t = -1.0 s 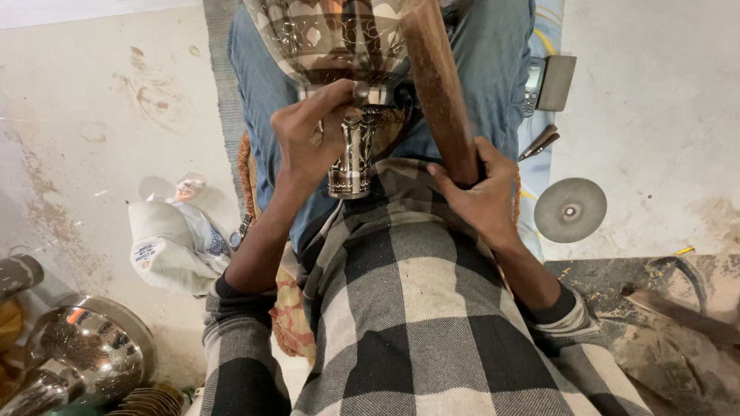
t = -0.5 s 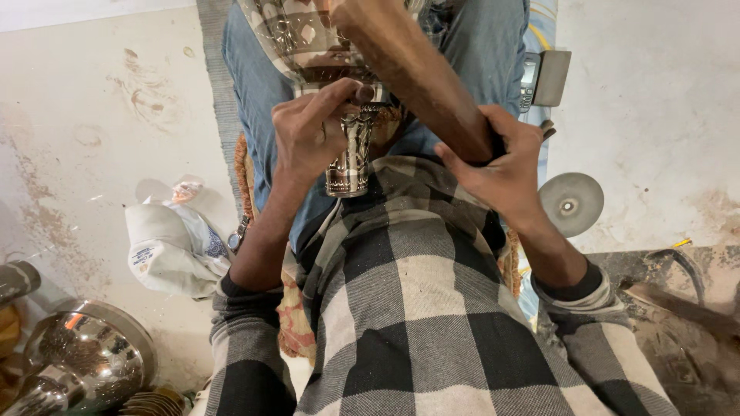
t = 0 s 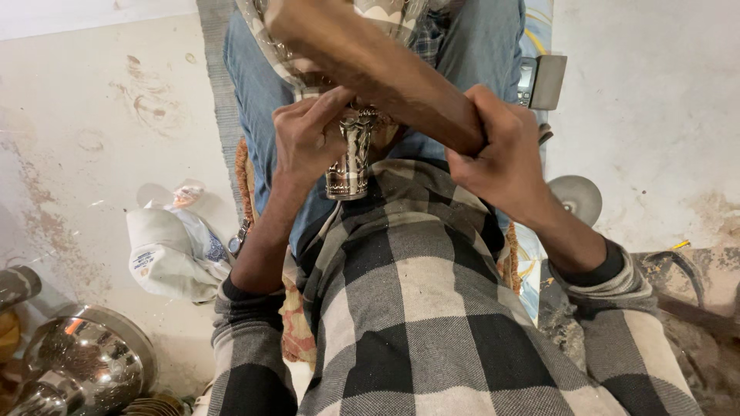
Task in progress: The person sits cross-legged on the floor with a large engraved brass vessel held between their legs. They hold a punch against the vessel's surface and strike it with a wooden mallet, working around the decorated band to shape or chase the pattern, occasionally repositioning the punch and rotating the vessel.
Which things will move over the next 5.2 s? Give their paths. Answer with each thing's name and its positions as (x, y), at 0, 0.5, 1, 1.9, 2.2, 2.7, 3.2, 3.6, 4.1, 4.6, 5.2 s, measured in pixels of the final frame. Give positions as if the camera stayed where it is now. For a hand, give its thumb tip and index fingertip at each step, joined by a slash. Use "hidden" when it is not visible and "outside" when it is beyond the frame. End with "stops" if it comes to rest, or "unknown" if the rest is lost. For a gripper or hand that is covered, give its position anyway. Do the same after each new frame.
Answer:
wooden mallet: (379, 72) (375, 85) (392, 79) (407, 98) (476, 86) (432, 77) (454, 66) (430, 88) (463, 100) (466, 88) (472, 94)
small metal punch: hidden hidden hidden hidden (375, 100) (360, 72) (362, 97) (366, 97) (371, 97) (378, 93) (382, 98)
left hand: (331, 109)/(352, 86) (332, 115)/(351, 86) (331, 105)/(354, 94) (346, 99)/(369, 94) (342, 100)/(374, 93) (330, 92)/(351, 76) (329, 100)/(350, 84) (333, 103)/(352, 85) (333, 100)/(358, 85) (343, 96)/(366, 89) (352, 94)/(379, 86)
right hand: (455, 143)/(464, 112) (455, 145)/(465, 118) (442, 153)/(460, 130) (452, 158)/(466, 138) (456, 145)/(472, 134) (451, 154)/(470, 144) (452, 131)/(466, 117) (484, 134)/(496, 116) (504, 130)/(513, 114) (509, 127)/(520, 111) (510, 128)/(524, 111)

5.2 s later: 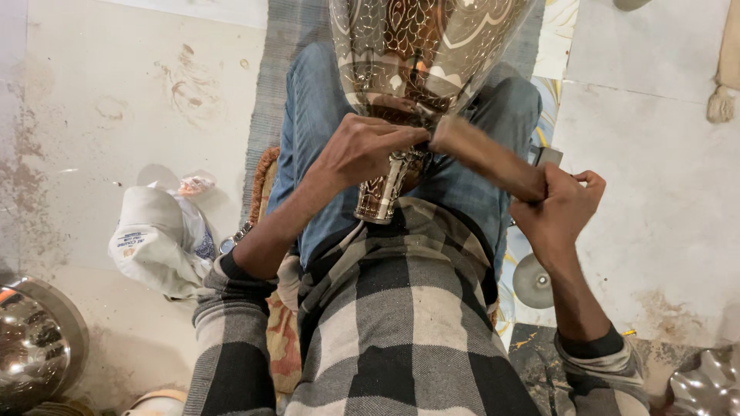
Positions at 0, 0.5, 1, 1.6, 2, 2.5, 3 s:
wooden mallet: (494, 162) (513, 160) (509, 170) (506, 134) (497, 147) (516, 141) (523, 154)
small metal punch: (424, 144) (440, 150) (441, 144) (413, 136) (415, 137) (416, 139) (419, 143)
left hand: (398, 135)/(426, 135) (391, 136)/(433, 136) (395, 131)/(430, 131) (384, 137)/(405, 123) (386, 134)/(408, 123) (378, 143)/(409, 129) (380, 142)/(412, 130)
right hand: (520, 196)/(535, 185) (521, 202)/(537, 208) (520, 207)/(538, 202) (489, 174)/(505, 167) (532, 169)/(541, 157) (523, 170)/(537, 154) (525, 188)/(537, 168)

